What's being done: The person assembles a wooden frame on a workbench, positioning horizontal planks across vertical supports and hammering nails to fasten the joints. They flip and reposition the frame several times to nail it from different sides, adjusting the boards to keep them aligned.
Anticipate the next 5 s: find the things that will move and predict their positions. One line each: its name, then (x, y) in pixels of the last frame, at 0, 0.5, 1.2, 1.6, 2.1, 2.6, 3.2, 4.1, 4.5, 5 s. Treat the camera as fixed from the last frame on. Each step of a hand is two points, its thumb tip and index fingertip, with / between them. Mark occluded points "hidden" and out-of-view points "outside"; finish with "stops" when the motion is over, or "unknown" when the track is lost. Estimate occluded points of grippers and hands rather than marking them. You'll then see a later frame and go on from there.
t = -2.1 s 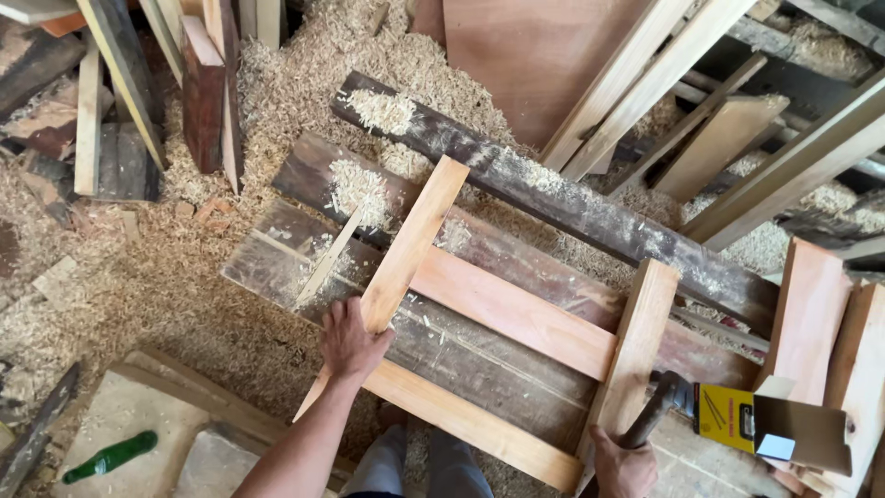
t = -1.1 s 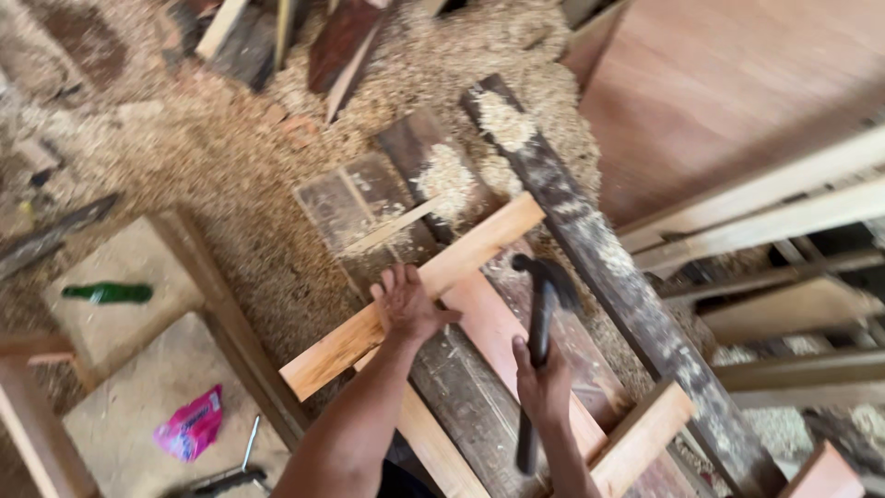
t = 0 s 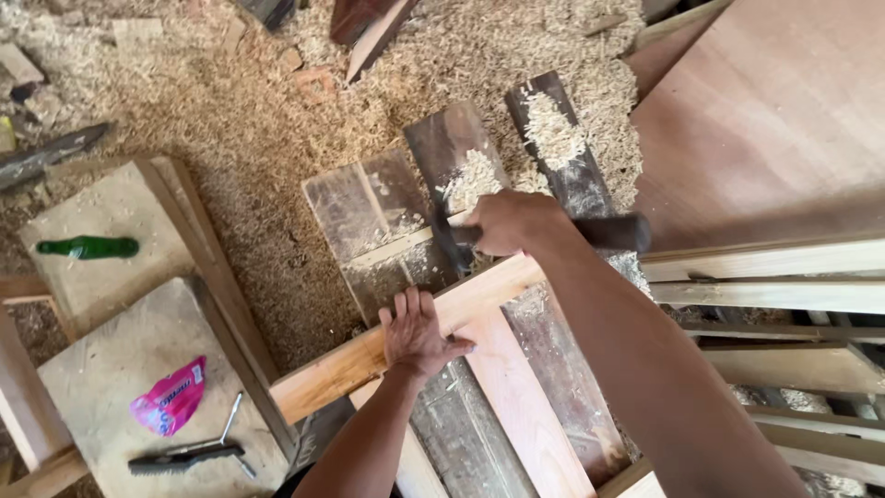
wooden frame with two cross planks: (523, 401) (513, 405) (517, 414) (517, 414) (514, 411) (518, 418) (521, 421) (522, 415) (512, 411) (512, 419)
claw hammer: (526, 235) (525, 271) (534, 428) (556, 438) (531, 416) (536, 392) (500, 380) (531, 380) (525, 378) (540, 369)
small metal nail: hidden hidden hidden (513, 440) (505, 318) (503, 319) (495, 309) (499, 321) stops
left hand: (474, 350)/(424, 302) (471, 347)/(420, 299) (518, 405)/(518, 373) (500, 423)/(496, 427) (485, 295)/(495, 295) (482, 301)/(494, 301) (481, 304)/(488, 305) (479, 334)/(443, 286) (471, 344)/(432, 295) (480, 347)/(435, 292)
right hand: (496, 245)/(482, 240) (501, 276)/(490, 247) (497, 429)/(518, 430) (515, 425)/(535, 432) (513, 413)/(515, 422) (511, 411)/(519, 399) (493, 385)/(502, 386) (516, 375)/(525, 369) (513, 374)/(516, 368) (524, 357)/(534, 359)

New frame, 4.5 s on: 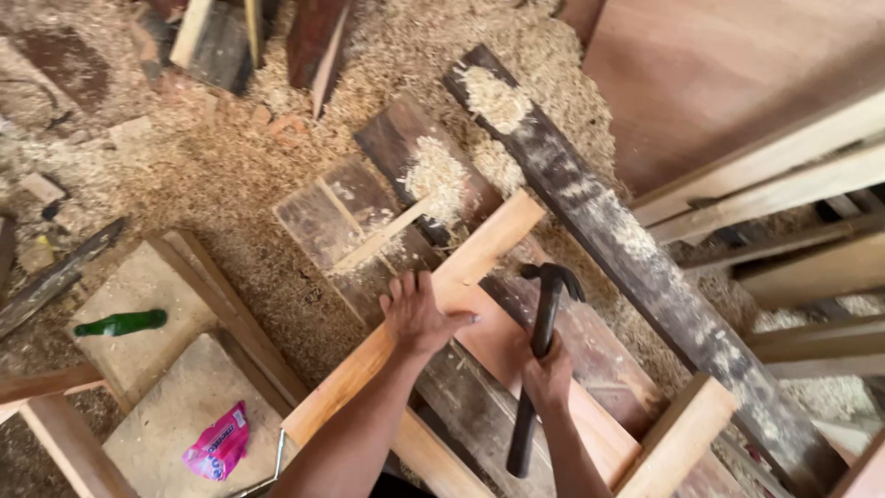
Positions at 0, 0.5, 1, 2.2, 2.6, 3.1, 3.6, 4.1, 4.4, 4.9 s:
wooden frame with two cross planks: (528, 373) (531, 382) (528, 378) (538, 382) (545, 386) (537, 383) (540, 389) (534, 388) (538, 387) (546, 388)
claw hammer: (541, 343) (551, 328) (506, 220) (518, 225) (521, 228) (509, 223) (546, 352) (592, 413) (592, 387) (524, 359)
left hand: (477, 321)/(428, 283) (487, 322)/(431, 280) (480, 328)/(413, 304) (484, 329)/(420, 312) (495, 323)/(433, 298) stops
right hand: (528, 341)/(530, 335) (531, 320)/(544, 321) (466, 227)/(448, 193) (489, 238)/(453, 228) (490, 235)/(463, 217) (484, 236)/(485, 233) (529, 364)/(538, 367) (527, 386)/(528, 380) (531, 379)/(531, 372) (513, 377)/(516, 374)

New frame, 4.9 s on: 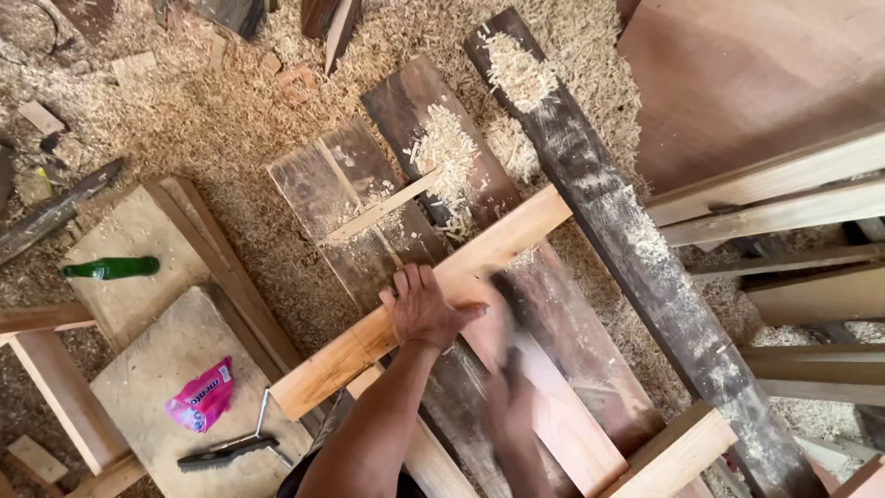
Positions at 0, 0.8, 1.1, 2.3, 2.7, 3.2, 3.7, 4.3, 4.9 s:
wooden frame with two cross planks: (532, 385) (533, 384) (531, 390) (514, 391) (517, 391) (519, 388) (516, 379) (551, 366) (601, 325)
claw hammer: (513, 353) (522, 338) (530, 359) (497, 394) (490, 378) (490, 390) (539, 386) (555, 370) (616, 329)
left hand: (488, 311)/(425, 278) (487, 312)/(427, 271) (479, 297)/(442, 273) (455, 291)/(460, 288) (447, 293)/(456, 291) (446, 303)/(451, 301) (411, 336)/(383, 296) (450, 299)/(433, 255) (515, 256)/(493, 219)
right hand: (500, 370)/(503, 367) (508, 348)/(513, 357) (488, 359)/(497, 359) (484, 384)/(478, 399) (471, 392)/(474, 403) (460, 399)/(467, 389) (513, 387)/(550, 368) (548, 375)/(573, 359) (601, 325)/(620, 330)

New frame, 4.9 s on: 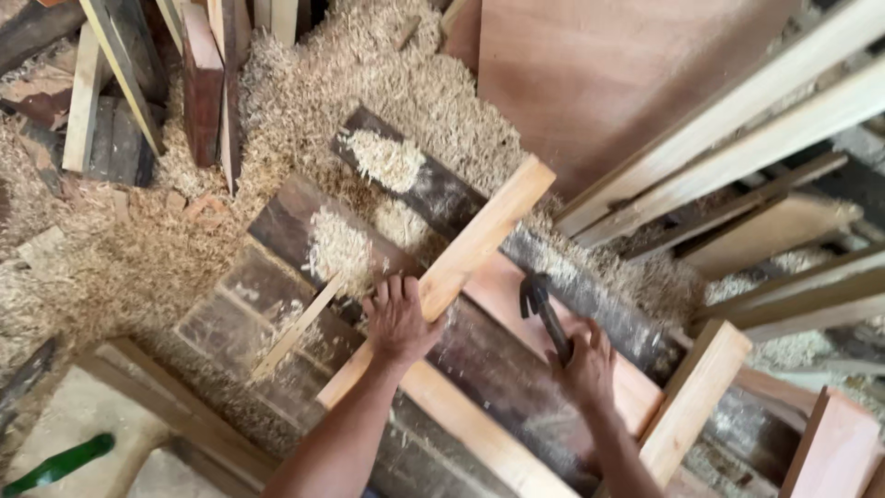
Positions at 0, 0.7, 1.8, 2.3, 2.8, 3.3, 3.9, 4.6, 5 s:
wooden frame with two cross planks: (546, 353) (548, 346) (545, 340) (554, 345) (552, 345) (543, 341) (538, 339) (572, 329) (580, 355)
claw hammer: (564, 349) (598, 383) (648, 383) (542, 371) (523, 311) (560, 392) (640, 482) outside outside
left hand: (446, 317)/(414, 291) (459, 308)/(422, 279) (464, 303)/(422, 262) (462, 308)/(419, 271) (464, 310)/(422, 269) (453, 302)/(421, 268) (443, 309)/(406, 272) (442, 306)/(407, 273) (461, 332)/(414, 285)
right hand: (550, 350)/(568, 348) (511, 353)/(517, 347) (537, 350)/(544, 349) (516, 355)/(523, 355) (510, 331)/(517, 334) (539, 401)/(559, 404) (609, 450)/(632, 490) outside outside

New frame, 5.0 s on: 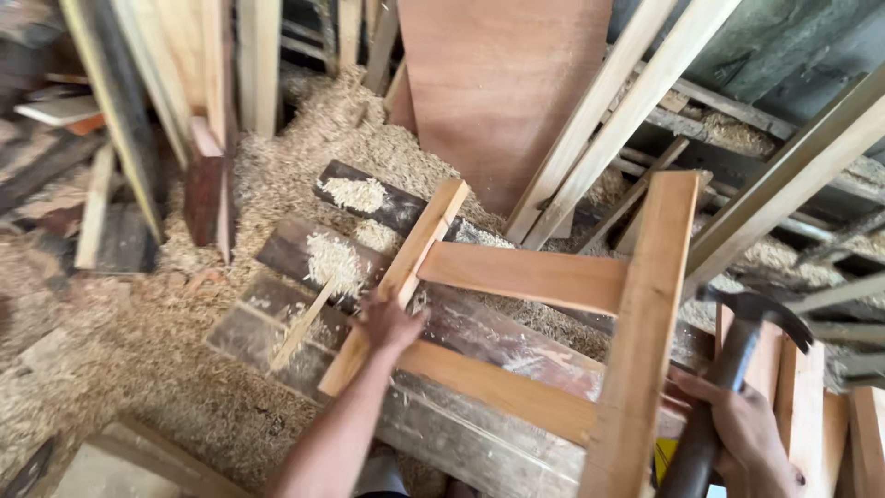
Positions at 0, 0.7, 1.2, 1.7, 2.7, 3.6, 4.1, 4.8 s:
wooden frame with two cross planks: (523, 290) (522, 259) (427, 247) (486, 304) (502, 391) (483, 383) (474, 403) (514, 397)
claw hammer: (719, 394) (592, 234) (568, 210) (730, 313) outside (763, 396) (558, 387) outside
left hand: (435, 303)/(392, 276) (448, 364)/(419, 268) (243, 288)/(226, 191) (295, 238)/(325, 165) (511, 299)/(481, 229) (332, 275)/(317, 220) (318, 294)/(307, 216) (515, 327)/(500, 259)
right hand: (682, 378)/(686, 379) (551, 228)/(542, 208) (520, 222)/(517, 196) (652, 304)/(669, 297) (831, 436)/(813, 422) (727, 322)/(689, 282) (492, 362)/(505, 285) (817, 465)/(795, 391)

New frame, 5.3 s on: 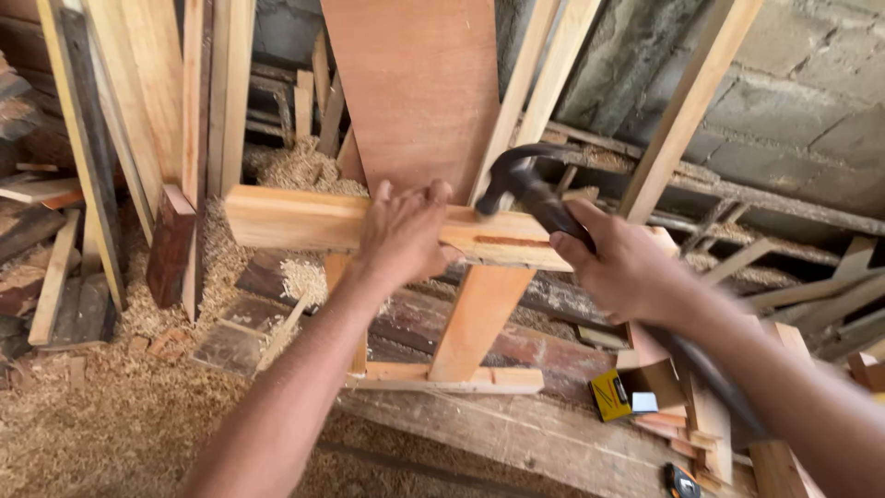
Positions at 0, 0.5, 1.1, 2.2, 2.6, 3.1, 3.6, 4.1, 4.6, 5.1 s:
wooden frame with two cross planks: (454, 304) (452, 309) (455, 303) (445, 317) (426, 331) (417, 333) (418, 326) (402, 345) stops
claw hammer: (608, 270) (599, 267) (581, 316) (449, 292) (426, 306) (419, 307) (504, 415) (529, 486) outside outside
left hand: (453, 256)/(439, 188) (458, 258)/(442, 156) (362, 261)/(324, 226) (370, 401)/(379, 418) (370, 407)/(393, 427) (396, 405)/(385, 420) (422, 446)/(422, 401) (397, 468)/(398, 421) (447, 486)/(456, 410) (447, 487)/(456, 410)
right hand: (576, 214)/(568, 209) (563, 247)/(566, 248) (558, 291)/(551, 297) (424, 284)/(440, 288) (401, 300)/(418, 299) (405, 309)/(422, 310) (501, 390)/(499, 402) (532, 476)/(523, 483) outside outside

